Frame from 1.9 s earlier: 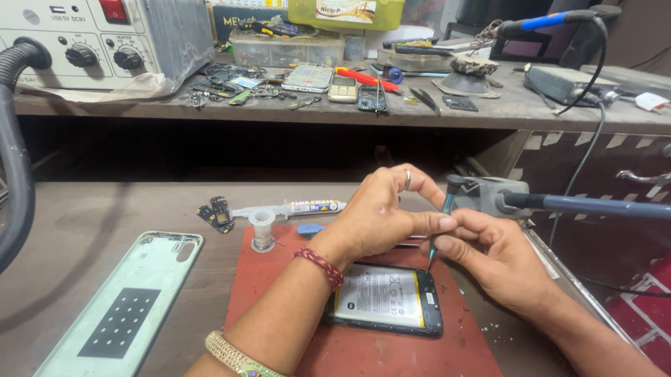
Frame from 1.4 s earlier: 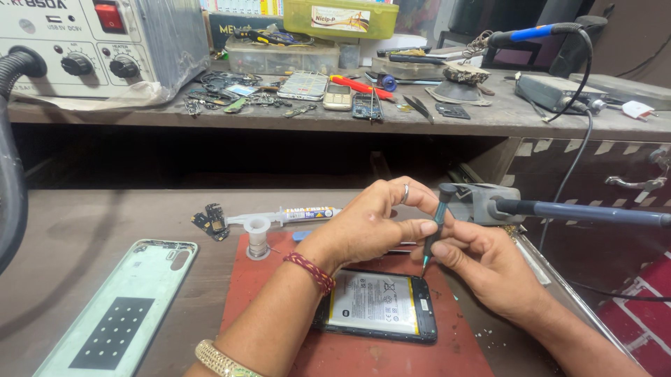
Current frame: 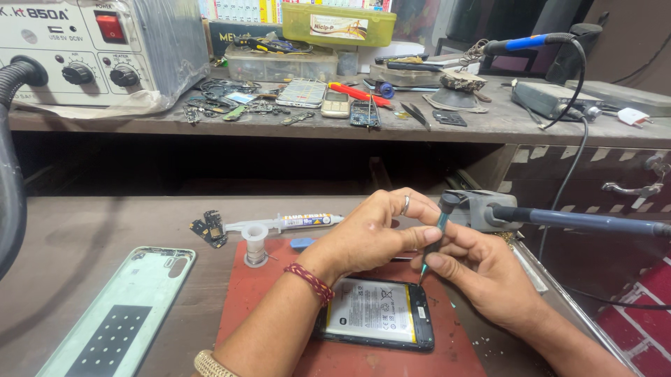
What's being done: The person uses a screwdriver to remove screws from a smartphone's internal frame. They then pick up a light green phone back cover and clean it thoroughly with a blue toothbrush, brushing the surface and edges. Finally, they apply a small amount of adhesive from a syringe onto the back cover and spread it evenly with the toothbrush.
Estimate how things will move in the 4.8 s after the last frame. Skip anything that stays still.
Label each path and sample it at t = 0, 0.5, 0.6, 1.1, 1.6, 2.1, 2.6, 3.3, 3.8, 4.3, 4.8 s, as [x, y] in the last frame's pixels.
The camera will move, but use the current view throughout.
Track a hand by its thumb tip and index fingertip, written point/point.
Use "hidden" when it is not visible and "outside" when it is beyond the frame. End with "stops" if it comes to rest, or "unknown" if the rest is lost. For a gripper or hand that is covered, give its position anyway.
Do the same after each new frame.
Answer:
left hand: [442, 234]/[445, 236] [438, 240]/[438, 239] [442, 235]/[446, 237] [429, 235]/[432, 231] [444, 246]/[435, 233] [434, 239]/[446, 234] [418, 245]/[421, 240] [408, 196]/[428, 193] [382, 156]/[421, 170] [372, 151]/[407, 169] [379, 153]/[416, 165]
right hand: [431, 260]/[416, 237] [432, 261]/[413, 240] [431, 258]/[416, 234] [432, 252]/[414, 230] [428, 266]/[429, 250] [439, 261]/[433, 259] [430, 254]/[430, 245] [434, 251]/[430, 233] [424, 253]/[416, 242] [420, 253]/[416, 235] [423, 248]/[421, 245]

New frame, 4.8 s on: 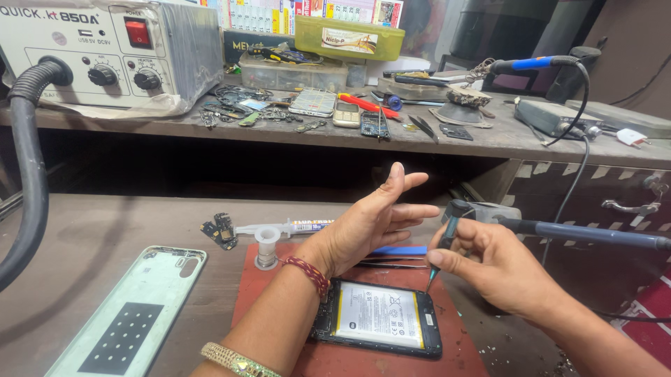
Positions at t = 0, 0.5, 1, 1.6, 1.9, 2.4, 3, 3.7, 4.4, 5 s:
black and teal precision screwdriver: [445, 244] [442, 245] [437, 246] [432, 243] [436, 244] [432, 246] [438, 221] [379, 188] [379, 195] [386, 203]
flux paste syringe: [294, 227] [294, 227] [294, 227] [294, 227] [294, 227] [294, 227] [294, 227] [321, 223] [319, 209] [307, 216]
left hand: [393, 164]/[424, 177] [398, 167]/[430, 184] [403, 171]/[445, 204] [433, 231]/[435, 224] [436, 229]/[446, 226] [436, 236]/[444, 226] [394, 236]/[395, 231] [333, 211]/[335, 197] [314, 213]/[330, 203] [349, 272]/[356, 246]
right hand: [431, 257]/[428, 254] [418, 257]/[433, 252] [427, 266]/[437, 259] [433, 260]/[409, 237] [427, 265]/[414, 239] [432, 260]/[415, 241] [432, 235]/[432, 230] [374, 201]/[372, 194] [373, 203]/[374, 193] [381, 212]/[377, 201]

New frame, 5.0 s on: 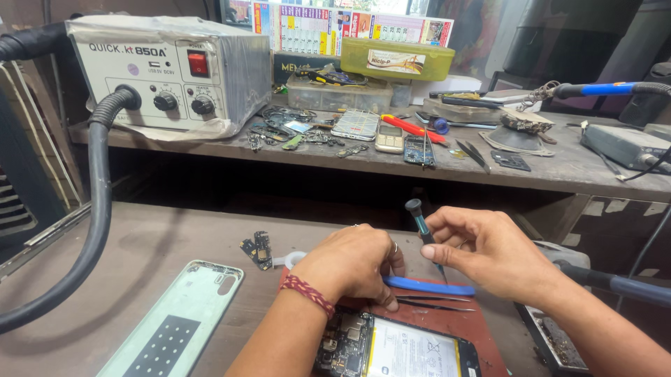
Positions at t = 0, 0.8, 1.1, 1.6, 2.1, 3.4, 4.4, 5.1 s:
black and teal precision screwdriver: [428, 240] [449, 256] [450, 264] [440, 262] [432, 268] [433, 266] [433, 269] [447, 267]
flux paste syringe: [343, 246] [328, 253] stops
left hand: [384, 310]/[393, 282] [411, 318]/[422, 316] [414, 311]/[420, 314] [414, 295]/[418, 298] [411, 295]/[404, 288] [408, 298]/[413, 301] [410, 300]/[411, 301] [418, 308]/[428, 311]
right hand: [422, 249]/[418, 236] [446, 270]/[436, 258] [446, 274]/[434, 261] [437, 274]/[429, 266] [430, 280]/[416, 264] [432, 280]/[415, 260] [433, 284]/[417, 266] [447, 280]/[430, 261]

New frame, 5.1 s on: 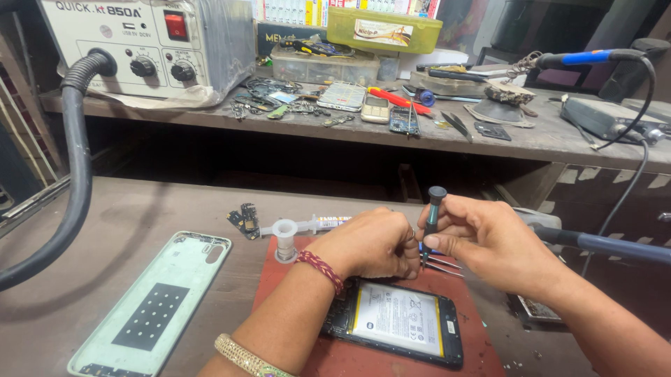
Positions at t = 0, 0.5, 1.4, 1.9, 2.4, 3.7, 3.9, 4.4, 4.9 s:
black and teal precision screwdriver: [430, 228] [448, 232] [474, 227] [473, 234] [471, 230] [457, 256] [458, 257] stops
left hand: [403, 269]/[412, 272] [405, 264]/[407, 265] [440, 301]/[437, 295] [435, 304]/[439, 307] [433, 305]/[432, 305] [421, 299]/[423, 287] [422, 300]/[425, 290] [474, 247]/[468, 226] [491, 249]/[485, 227]
right hand: [430, 240]/[415, 223] [441, 245]/[439, 240] [473, 243]/[465, 227] [466, 245]/[463, 236] [470, 244]/[465, 230] [461, 276]/[443, 257] [461, 278]/[443, 259] [450, 278]/[450, 260] [460, 276]/[440, 254]

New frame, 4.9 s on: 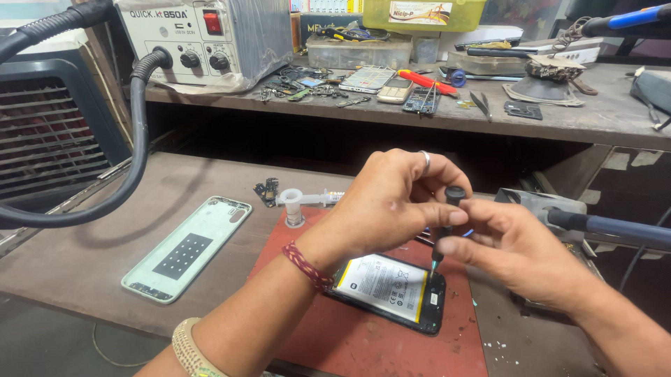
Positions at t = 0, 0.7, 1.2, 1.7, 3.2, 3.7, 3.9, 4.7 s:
black and teal precision screwdriver: [442, 231] [432, 232] [437, 234] [438, 235] [448, 233] [450, 233] [450, 233] [457, 232]
left hand: [463, 218]/[461, 197] [445, 213]/[448, 198] [447, 216]/[447, 192] [443, 219]/[464, 199] [416, 226]/[440, 194] [413, 266]/[419, 261] stops
right hand: [445, 248]/[431, 227] [430, 253]/[423, 228] [434, 255]/[427, 232] [442, 255]/[421, 231] [446, 253]/[441, 233] [444, 249]/[434, 241] [441, 250]/[437, 244] [432, 254]/[448, 241]

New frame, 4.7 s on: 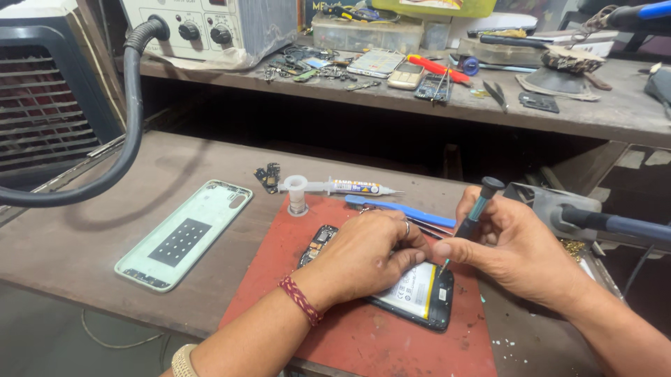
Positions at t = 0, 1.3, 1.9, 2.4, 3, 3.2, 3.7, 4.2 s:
black and teal precision screwdriver: [468, 225] [464, 217] [465, 221] [465, 218] [456, 222] [454, 218] [453, 213] [477, 198]
left hand: [419, 258]/[423, 254] [421, 258]/[423, 253] [422, 258]/[423, 254] [471, 209]/[461, 177] [466, 192]/[491, 180] [476, 197]/[483, 179] [456, 200]/[485, 143] [414, 178]/[426, 166]
right hand: [441, 247]/[457, 233] [450, 236]/[450, 221] [440, 237]/[458, 234] [443, 233]/[453, 215] [459, 232]/[441, 216] [450, 234]/[438, 212] [451, 237]/[441, 218] [469, 213]/[471, 204]

